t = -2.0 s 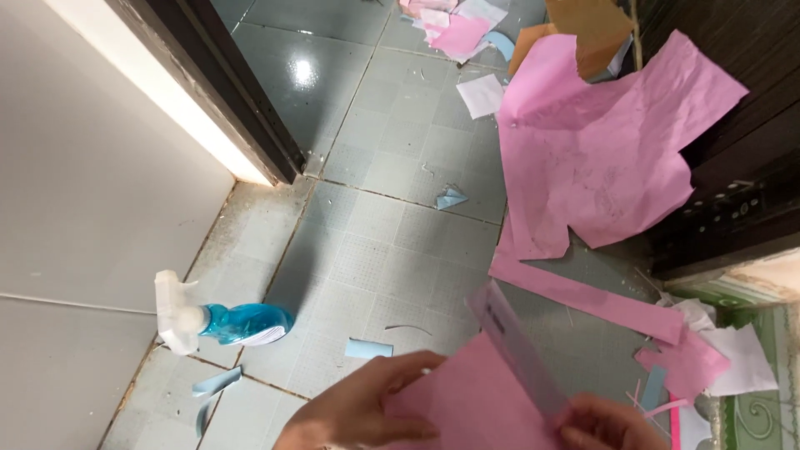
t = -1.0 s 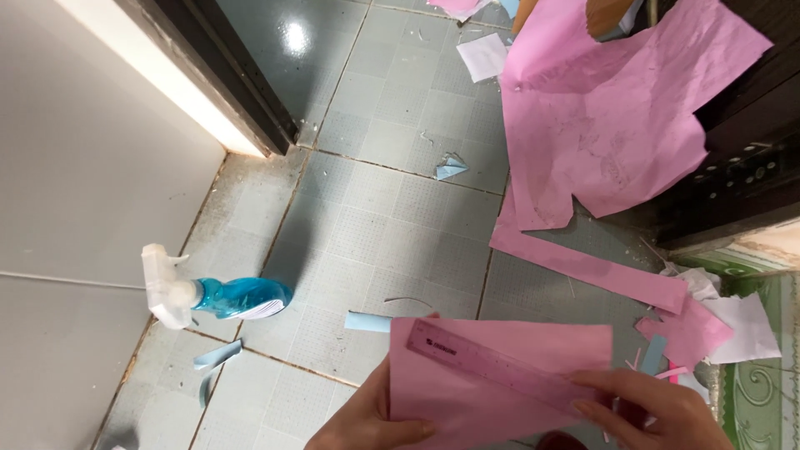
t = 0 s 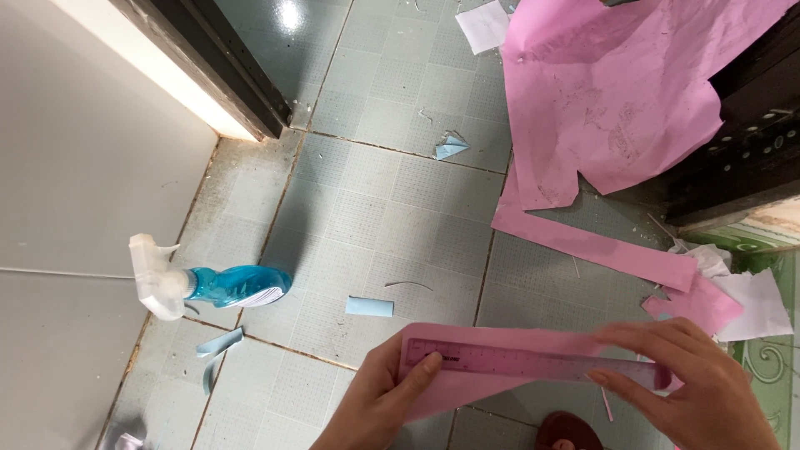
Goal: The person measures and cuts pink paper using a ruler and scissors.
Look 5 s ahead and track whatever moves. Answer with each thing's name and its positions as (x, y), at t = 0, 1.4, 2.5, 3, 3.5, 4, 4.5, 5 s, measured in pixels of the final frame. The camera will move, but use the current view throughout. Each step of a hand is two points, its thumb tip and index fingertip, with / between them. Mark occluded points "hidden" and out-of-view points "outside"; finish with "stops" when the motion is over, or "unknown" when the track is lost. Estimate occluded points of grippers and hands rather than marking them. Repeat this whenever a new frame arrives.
square pink paper sheet: (506, 359) (498, 351) (417, 351) (535, 311) (560, 314) (471, 282) (463, 301) (463, 280)
translucent pink ruler: (538, 365) (558, 362) (719, 151) (727, 243) (637, 346) (556, 339) (531, 378) (553, 347)
left hand: (437, 356)/(454, 344) (409, 336)/(429, 320) (499, 325)/(476, 291) (540, 344)/(504, 249) (473, 351)/(494, 344) (427, 337)/(415, 319) (455, 341)/(461, 325) (466, 328)/(453, 313)
right hand: (596, 376)/(594, 336) (652, 384)/(647, 318) (688, 326)/(633, 302) (642, 339)/(643, 349) (586, 400)/(581, 413) (607, 397)/(591, 403) (583, 392)/(571, 388) (625, 366)/(640, 351)

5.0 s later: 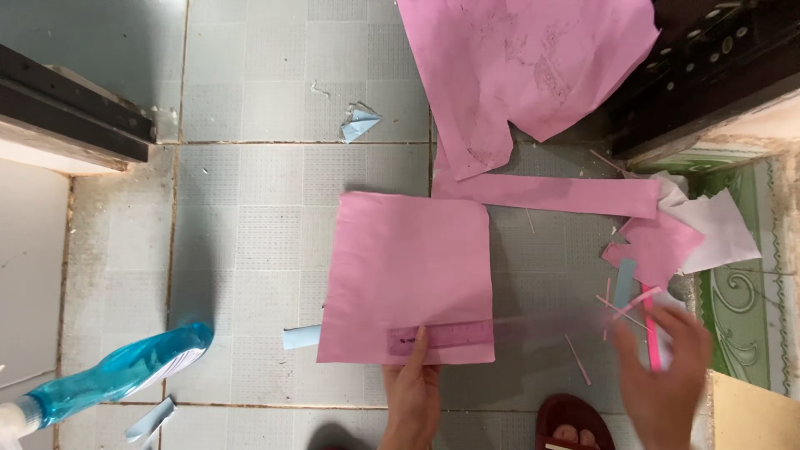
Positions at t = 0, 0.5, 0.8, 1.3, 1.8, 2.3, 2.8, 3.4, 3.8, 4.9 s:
square pink paper sheet: (410, 278) (457, 241) (424, 284) (424, 294) (415, 325) (405, 334) (396, 340) (375, 347) (370, 360) (352, 369)
translucent pink ruler: (519, 330) (575, 331) (526, 343) (544, 345) (607, 349) (621, 362) (612, 372) (616, 371) (619, 375) (630, 380)
left hand: (422, 333)/(408, 316) (462, 318)/(447, 299) (438, 327)/(429, 321) (431, 346)/(422, 328) (417, 353)/(407, 320) (429, 374)/(421, 335) (429, 387)/(421, 347) (415, 385)/(405, 360) (416, 388)/(400, 363) (423, 398)/(386, 355)
right hand: (596, 333)/(609, 313) (558, 329)/(552, 319) (516, 336)/(511, 331) (532, 345)/(523, 330) (577, 347)/(572, 325) (589, 357)/(581, 327) (584, 367)/(571, 336) (594, 369)/(578, 337) (596, 372)/(581, 340) (609, 377)/(593, 346)

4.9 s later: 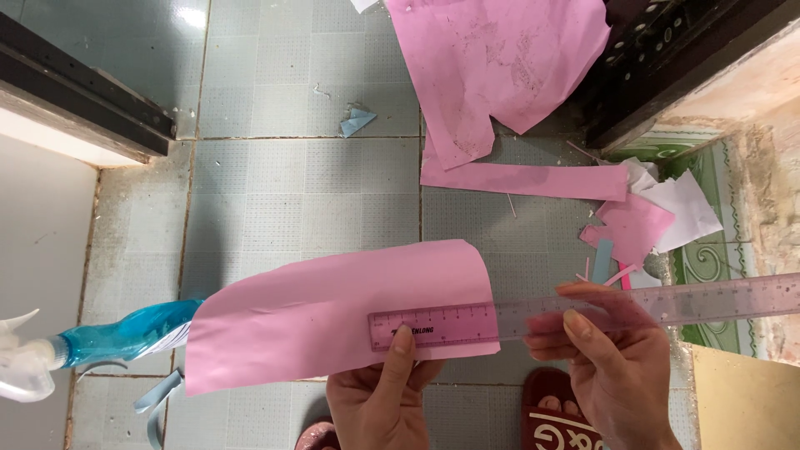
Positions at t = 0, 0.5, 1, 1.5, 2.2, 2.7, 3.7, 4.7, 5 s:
square pink paper sheet: (344, 314) (342, 313) (341, 312) (343, 317) (358, 312) (370, 312) (375, 305) (325, 248) (389, 213)
translucent pink ruler: (588, 314) (591, 313) (590, 313) (590, 315) (589, 320) (599, 313) (596, 314) (526, 333) (452, 330)
left hand: (406, 338)/(375, 306) (407, 336)/(378, 308) (403, 337)/(384, 313) (405, 339)/(378, 311) (418, 336)/(398, 316) (416, 336)/(403, 311) (423, 333)/(408, 304) (413, 294)/(407, 296) (402, 268)/(399, 249)
right hand: (571, 316)/(559, 293) (571, 316)/(561, 293) (567, 316)/(556, 293) (570, 319)/(559, 296) (541, 338)/(523, 294) (520, 326)/(516, 305) (513, 326)/(508, 312) (492, 332)/(479, 305) (606, 216)/(502, 216)

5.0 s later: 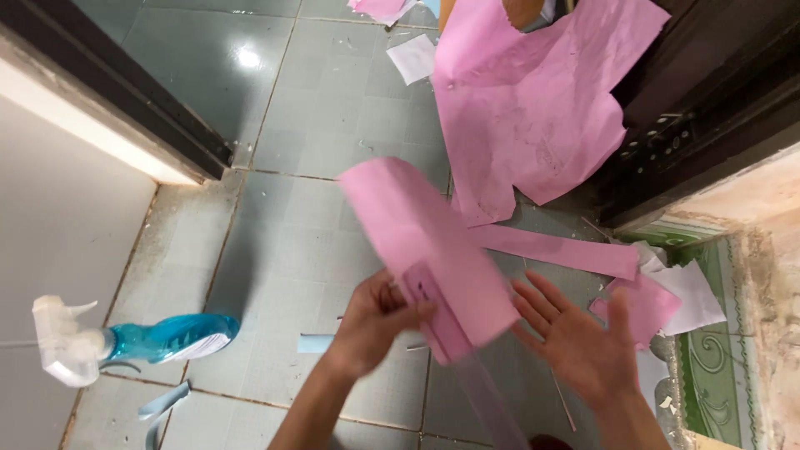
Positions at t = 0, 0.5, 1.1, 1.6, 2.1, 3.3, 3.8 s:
square pink paper sheet: (428, 256) (413, 269) (472, 253) (442, 288) (386, 300) (381, 309) (402, 311)
translucent pink ruler: (472, 373) (436, 402) (431, 408) (441, 415) (483, 389) (496, 373) (549, 342)
left hand: (433, 307)/(431, 290) (421, 338)/(429, 301) (415, 348)/(422, 310) (414, 363)/(411, 336) (411, 368)/(397, 357) (417, 371)/(400, 363) (402, 371)/(395, 361)
right hand: (623, 287)/(527, 274) (498, 306)/(458, 325) (587, 295)/(592, 262) (534, 290)/(540, 275) (469, 404)/(459, 383) (503, 370)/(501, 376) (582, 327)/(573, 339)

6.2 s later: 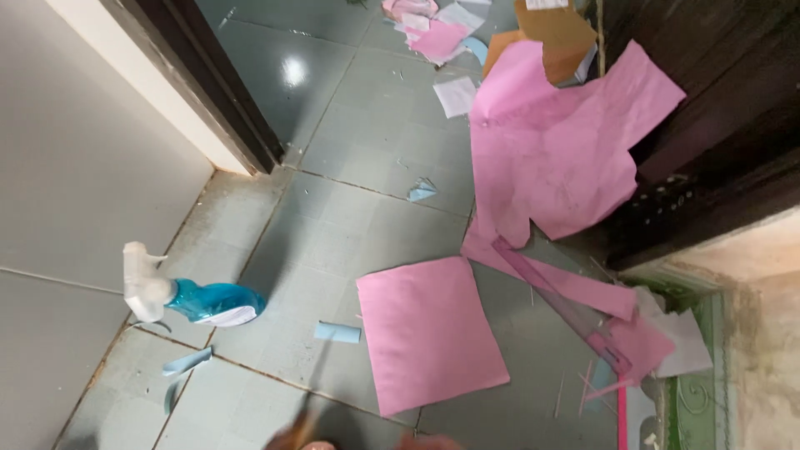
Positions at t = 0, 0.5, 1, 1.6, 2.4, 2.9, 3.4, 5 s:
square pink paper sheet: (429, 333) (429, 333) (429, 333) (432, 332) (429, 349) (296, 438) outside outside
orange-handled scissors: hidden (503, 408) (515, 376) (527, 342) (531, 358) (389, 347) hidden outside

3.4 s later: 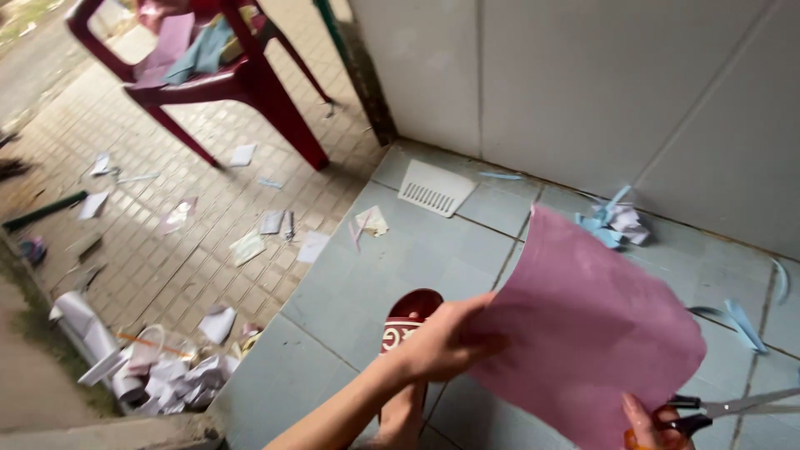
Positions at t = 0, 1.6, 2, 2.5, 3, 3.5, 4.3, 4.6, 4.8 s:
square pink paper sheet: (581, 331) (343, 344) (333, 344) (341, 345) (348, 345) stops
orange-handled scissors: hidden (427, 332) (439, 410) (423, 390) stops
left hand: (498, 337)/(513, 298) (381, 364)/(391, 366) (378, 364)/(378, 373) (385, 361)/(382, 377) (391, 365)/(385, 383) stops

